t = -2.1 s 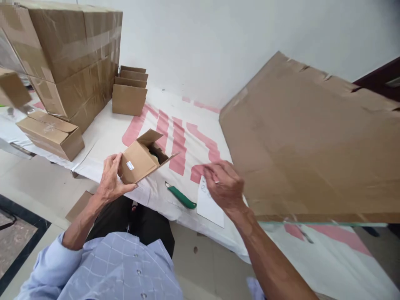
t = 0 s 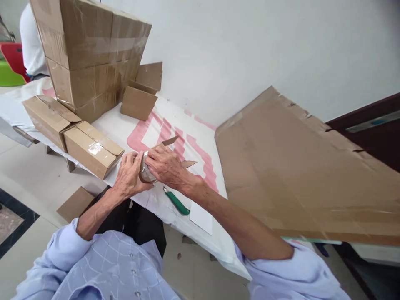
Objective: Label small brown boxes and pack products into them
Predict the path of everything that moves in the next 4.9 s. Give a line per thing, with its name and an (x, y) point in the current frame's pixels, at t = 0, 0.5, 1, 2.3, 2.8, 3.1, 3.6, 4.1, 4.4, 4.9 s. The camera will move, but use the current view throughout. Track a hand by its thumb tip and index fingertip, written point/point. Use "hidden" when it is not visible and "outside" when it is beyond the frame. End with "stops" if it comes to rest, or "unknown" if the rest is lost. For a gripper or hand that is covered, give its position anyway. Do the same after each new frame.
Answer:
small brown cardboard box: (156, 161) (157, 162) (158, 163) (159, 163) (157, 163) (150, 158) (157, 153) stops
left hand: (150, 185)/(146, 152) (150, 186)/(147, 152) (151, 186)/(148, 152) (150, 185)/(149, 154) (148, 185)/(146, 153) (139, 180)/(135, 149) (146, 175)/(142, 148) stops
right hand: (151, 162)/(146, 163) (150, 163)/(147, 164) (151, 162)/(147, 164) (152, 160)/(148, 165) (175, 162)/(173, 167) (220, 182)/(220, 185) (206, 196)/(204, 197) (204, 194)/(200, 195) (201, 195)/(198, 196) (205, 195)/(202, 195)

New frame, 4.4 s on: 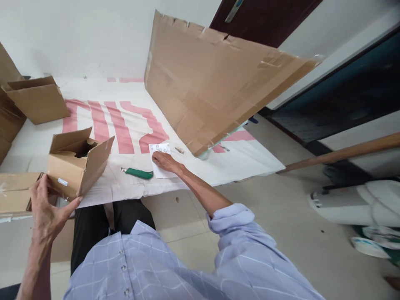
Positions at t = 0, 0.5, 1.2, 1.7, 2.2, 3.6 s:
small brown cardboard box: (78, 165) (77, 166) (78, 165) (78, 166) (81, 170) (87, 173)
left hand: (81, 194)/(54, 171) (81, 195)/(55, 172) (81, 195)/(54, 173) (81, 195)/(53, 173) (83, 200)/(52, 177) (95, 198)/(66, 171)
right hand: (155, 160)/(154, 162) (157, 159)/(156, 160) (157, 162)/(156, 163) (155, 161)/(152, 158) (155, 164)/(155, 166) (80, 179)/(84, 184)

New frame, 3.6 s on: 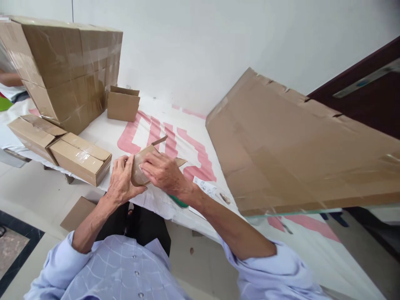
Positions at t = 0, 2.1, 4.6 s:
small brown cardboard box: (150, 164) (138, 172) (147, 171)
green can with blue and white lid: hidden (160, 143) (170, 86)
left hand: (142, 187)/(136, 154) (119, 175)/(117, 158) (163, 73)/(154, 46)
right hand: (147, 165)/(144, 171) (170, 145)/(162, 124) (176, 109)/(175, 97)

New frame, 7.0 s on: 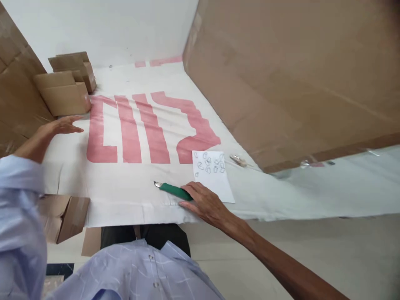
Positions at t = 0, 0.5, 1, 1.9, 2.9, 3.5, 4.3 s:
small brown cardboard box: (64, 217) (44, 218) (97, 192) (115, 200) (123, 203) stops
green utility knife: (174, 191) (174, 191) (174, 191) (174, 191) (173, 190) (131, 209) (165, 189)
left hand: (83, 131)/(80, 119) (36, 236)/(52, 196) (105, 208)/(107, 174) (96, 235)/(75, 194) (105, 239)/(88, 218) (106, 242)/(91, 214) (105, 240)/(89, 207)
right hand: (178, 197)/(178, 193) (192, 206)/(192, 204) (188, 188)/(187, 180) (171, 195)/(164, 187) (180, 197)/(179, 194) (131, 214)/(134, 211) (164, 192)/(170, 185)

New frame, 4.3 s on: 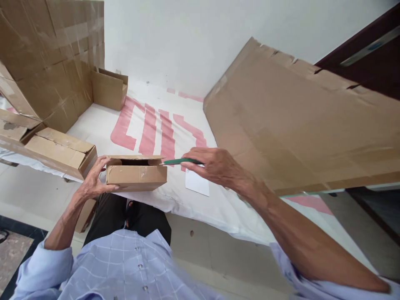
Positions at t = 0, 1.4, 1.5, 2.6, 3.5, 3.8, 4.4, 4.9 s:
small brown cardboard box: (136, 173) (150, 170) (151, 170) (140, 172) (141, 162) (141, 165) (133, 165) (147, 168)
green utility knife: (181, 161) (184, 187) stops
small white label sticker: hidden hidden hidden (116, 167) (160, 185) (208, 165) (195, 162) hidden
left hand: (118, 187)/(114, 159) (133, 193)/(126, 163) (132, 185)/(127, 168) (117, 171)/(115, 173) (149, 187)/(160, 189) (126, 186)/(107, 148) (121, 182)/(113, 158) (127, 189)/(118, 153)
right hand: (181, 160)/(183, 163) (168, 185)/(168, 172) (169, 185)/(169, 172) (155, 184)/(153, 169) (161, 183)/(163, 187) (204, 165)/(206, 171) (196, 166)/(195, 167) (197, 169)/(193, 171)

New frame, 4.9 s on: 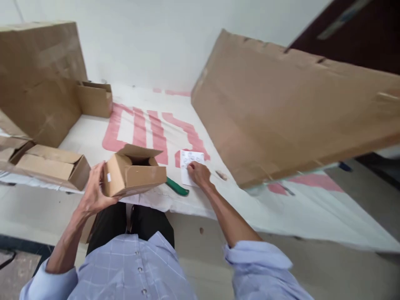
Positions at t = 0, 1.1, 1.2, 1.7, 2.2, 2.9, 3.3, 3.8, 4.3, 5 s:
small brown cardboard box: (134, 172) (140, 172) (140, 172) (141, 173) (141, 173) (143, 174) (142, 175) (144, 175) stops
left hand: (117, 196)/(104, 162) (141, 197)/(124, 164) (140, 197)/(123, 164) (140, 198)/(125, 165) (141, 198)/(126, 166) (142, 199)/(127, 167) (140, 199)/(126, 168) (141, 198)/(127, 167) stops
right hand: (188, 166)/(185, 168) (128, 174)/(131, 179) (129, 174)/(131, 179) (128, 174)/(129, 177) (131, 175)/(130, 180) (134, 175)/(134, 182) (134, 177)/(134, 185) (137, 176)/(136, 182) stops

